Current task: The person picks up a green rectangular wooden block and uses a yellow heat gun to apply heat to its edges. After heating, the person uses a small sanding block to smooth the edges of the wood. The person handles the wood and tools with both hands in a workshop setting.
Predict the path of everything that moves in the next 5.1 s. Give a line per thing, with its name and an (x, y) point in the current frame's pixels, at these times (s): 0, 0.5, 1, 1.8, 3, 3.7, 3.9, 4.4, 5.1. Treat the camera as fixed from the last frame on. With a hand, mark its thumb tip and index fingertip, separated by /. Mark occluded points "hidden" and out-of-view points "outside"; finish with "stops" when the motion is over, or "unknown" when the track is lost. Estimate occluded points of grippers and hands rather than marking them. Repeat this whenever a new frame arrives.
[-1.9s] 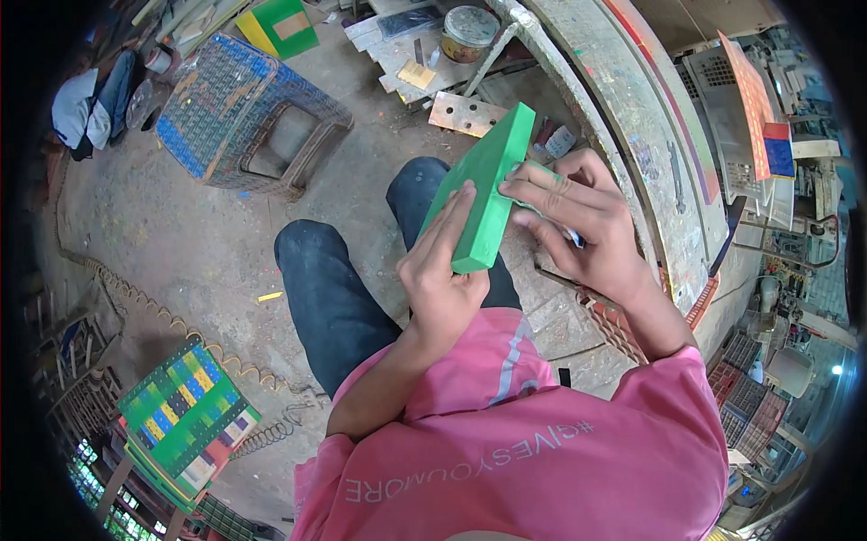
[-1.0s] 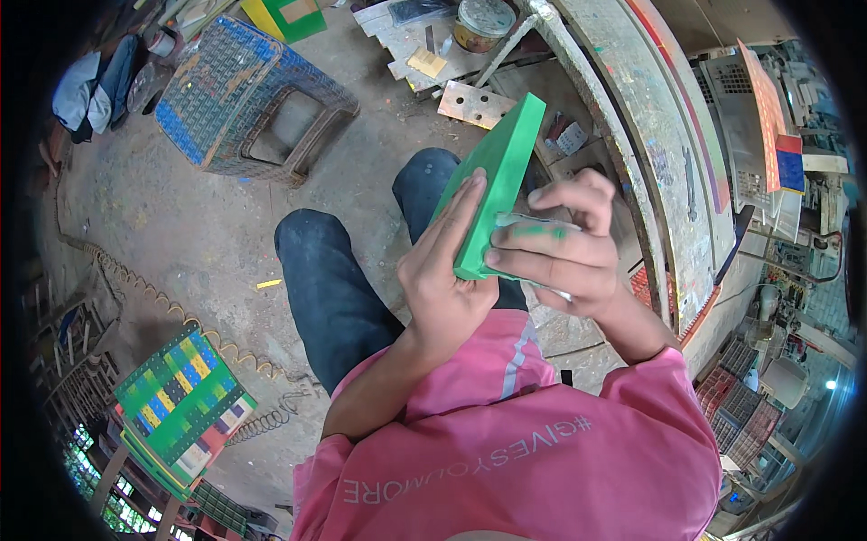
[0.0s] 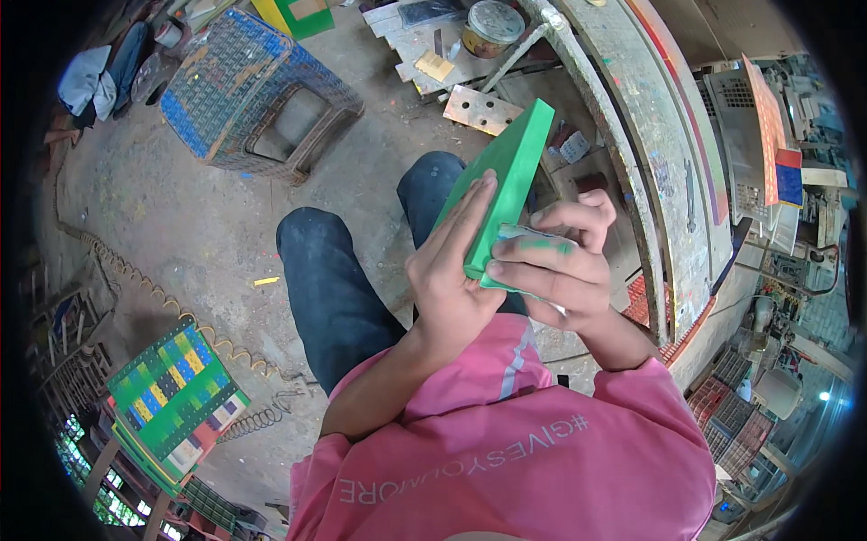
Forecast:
small piece of sandpaper: (522, 253) (519, 255) (517, 262) (539, 224) (539, 230) (564, 174) (541, 173) (542, 163) (519, 233)
left hand: (488, 249)/(485, 179) (486, 256)/(488, 179) (495, 254)/(494, 179) (493, 255)/(489, 178) (485, 239)/(486, 177) (490, 227)/(486, 181) (490, 226)/(484, 179) (491, 233)/(486, 180) (492, 248)/(484, 186)
right hand: (519, 266)/(495, 257) (525, 263)/(502, 250) (516, 279)/(495, 272) (528, 260)/(509, 244) (536, 270)/(507, 255) (557, 195)/(547, 172) (540, 195)/(512, 175) (547, 184)/(528, 156) (519, 269)/(497, 245)

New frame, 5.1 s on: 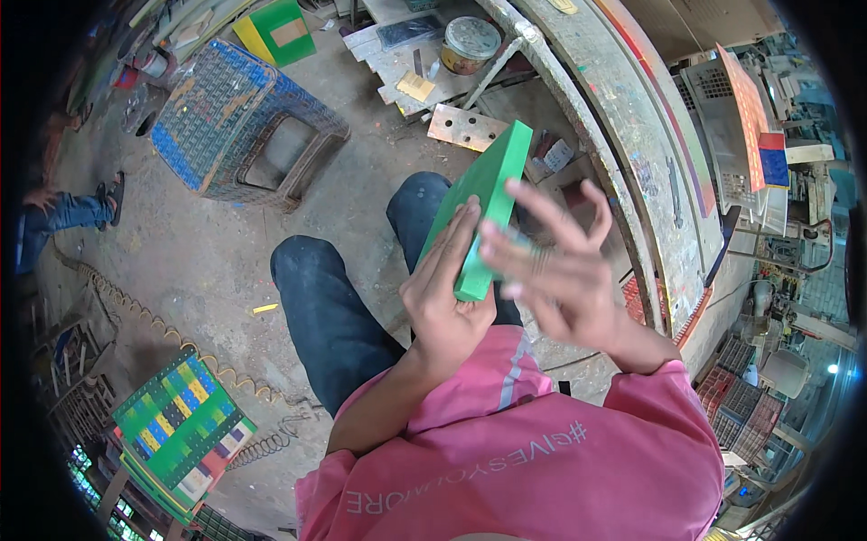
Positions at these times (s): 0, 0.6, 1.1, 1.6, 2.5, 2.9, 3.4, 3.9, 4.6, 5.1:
green wooden block: (484, 206) (485, 208) (483, 207) (484, 206) (499, 222) (496, 225) (495, 224) (494, 209) (489, 198) (508, 195)
small piece of sandpaper: (504, 249) (509, 289) (516, 215) (555, 220) (537, 282) (532, 297) (527, 293) (582, 198) (539, 232) (518, 182)
left hand: (481, 265)/(468, 206) (476, 262)/(468, 206) (475, 261)/(464, 202) (478, 247)/(466, 202) (505, 273)/(495, 216) (503, 271)/(494, 217) (499, 266)/(491, 214) (494, 260)/(497, 236) (484, 237)/(475, 185) (503, 222)/(489, 185)
right hand: (507, 282)/(484, 262) (524, 305)/(496, 291) (528, 245)/(499, 222) (585, 242)/(545, 218) (515, 289)/(532, 305) (511, 295)/(553, 312) (502, 306)/(537, 316) (571, 219)/(567, 199) (540, 254)/(529, 232) (527, 223)/(510, 184)

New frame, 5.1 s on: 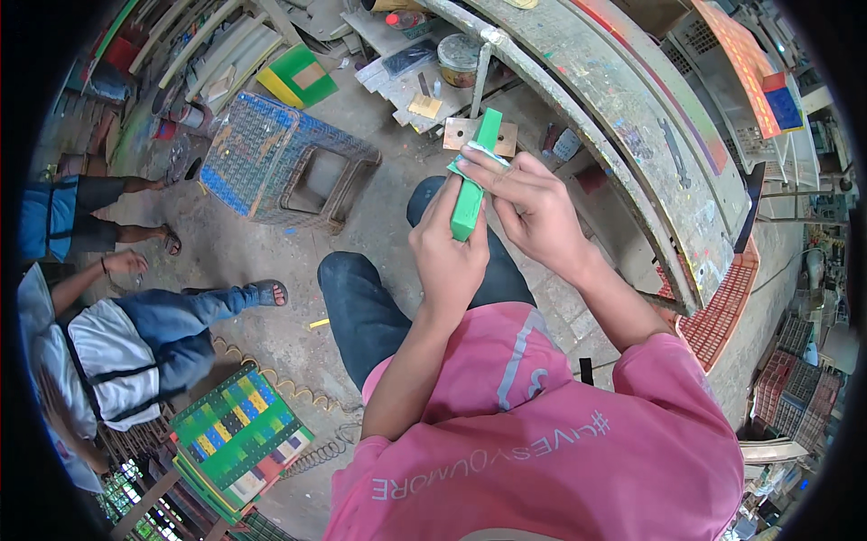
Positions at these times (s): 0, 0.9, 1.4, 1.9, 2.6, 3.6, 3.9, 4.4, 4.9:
small piece of sandpaper: (477, 162) (497, 175) (489, 174) (463, 148) (465, 174) (470, 156) (483, 198) (476, 195) (478, 194)
left hand: (476, 199)/(458, 171) (476, 217)/(465, 160) (473, 210)/(460, 156) (478, 204)/(463, 167) (483, 205)/(473, 196) (481, 201)/(470, 164) (481, 210)/(465, 160) stops
right hand: (497, 197)/(466, 164) (521, 215)/(483, 193) (516, 208)/(477, 190) (500, 190)/(459, 150) (495, 210)/(455, 182) (505, 197)/(470, 156) (509, 244)/(471, 200) (502, 243)/(467, 202) (505, 241)/(464, 202)

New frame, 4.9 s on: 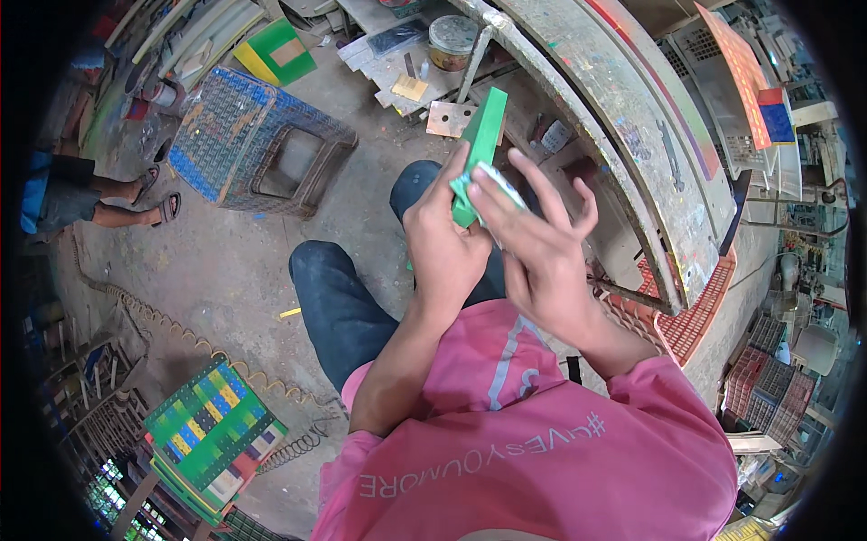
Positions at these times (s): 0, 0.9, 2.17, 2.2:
small piece of sandpaper: (482, 187) (474, 154) (474, 137) (467, 133)
right hand: (508, 240)/(468, 195) (505, 205)/(463, 160) (514, 202)/(471, 150) (511, 189)/(470, 136)

